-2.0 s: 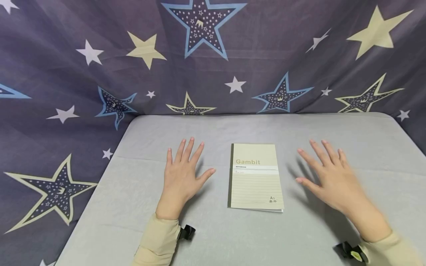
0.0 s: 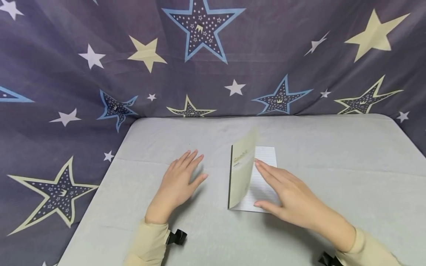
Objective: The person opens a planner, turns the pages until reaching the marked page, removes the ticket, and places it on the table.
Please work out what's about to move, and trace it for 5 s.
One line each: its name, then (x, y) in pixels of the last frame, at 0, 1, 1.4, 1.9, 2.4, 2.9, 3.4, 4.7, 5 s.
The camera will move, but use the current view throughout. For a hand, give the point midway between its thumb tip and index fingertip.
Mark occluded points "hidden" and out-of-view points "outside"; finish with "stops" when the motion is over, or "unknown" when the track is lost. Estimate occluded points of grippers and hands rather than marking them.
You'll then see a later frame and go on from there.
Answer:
pale green lined notebook: (250, 177) (230, 176) stops
left hand: (201, 164) (189, 176) (187, 186) stops
right hand: (250, 182) (220, 200) (226, 205) (259, 194) (267, 198) (265, 197) (265, 181) (214, 210) (221, 202)

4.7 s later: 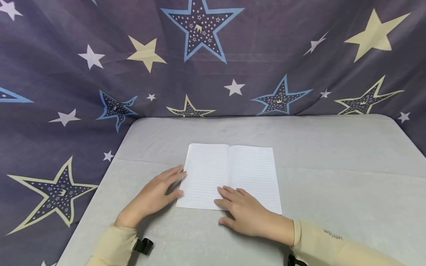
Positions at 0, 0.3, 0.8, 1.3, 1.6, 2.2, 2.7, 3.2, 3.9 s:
left hand: (181, 181) (186, 189) stops
right hand: (213, 210) (220, 202) (261, 195) (264, 197) (262, 194) (249, 181) (217, 204) (218, 212) (246, 200)

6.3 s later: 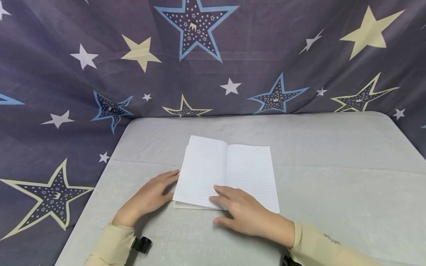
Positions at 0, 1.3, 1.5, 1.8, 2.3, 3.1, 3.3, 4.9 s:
left hand: (177, 184) (187, 188) stops
right hand: (209, 209) (256, 200) (258, 198) (257, 196) (254, 176) (211, 209) (211, 211) (263, 196)

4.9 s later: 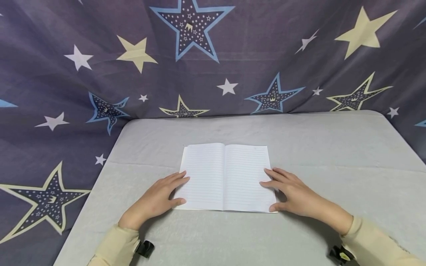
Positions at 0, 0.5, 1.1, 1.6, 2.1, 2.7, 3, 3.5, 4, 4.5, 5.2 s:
right hand: (261, 196) (256, 182) (232, 169) (205, 174) (205, 199) (208, 205) (222, 202) (248, 197) (261, 196) (257, 180) (217, 175)

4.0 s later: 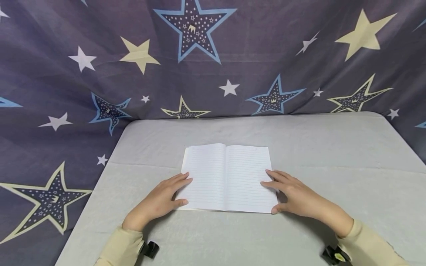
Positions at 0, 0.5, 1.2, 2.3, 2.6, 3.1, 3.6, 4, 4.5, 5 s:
right hand: (262, 196) (259, 180) (219, 175) (220, 204) (247, 198) (260, 195) (252, 174) (237, 169) (209, 183) (212, 207)

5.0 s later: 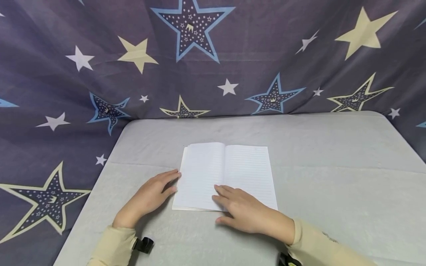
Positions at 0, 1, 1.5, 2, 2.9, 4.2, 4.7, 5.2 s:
right hand: (211, 208) (256, 195) (258, 194) (254, 175) (216, 214) (260, 193) (259, 192) (257, 181)

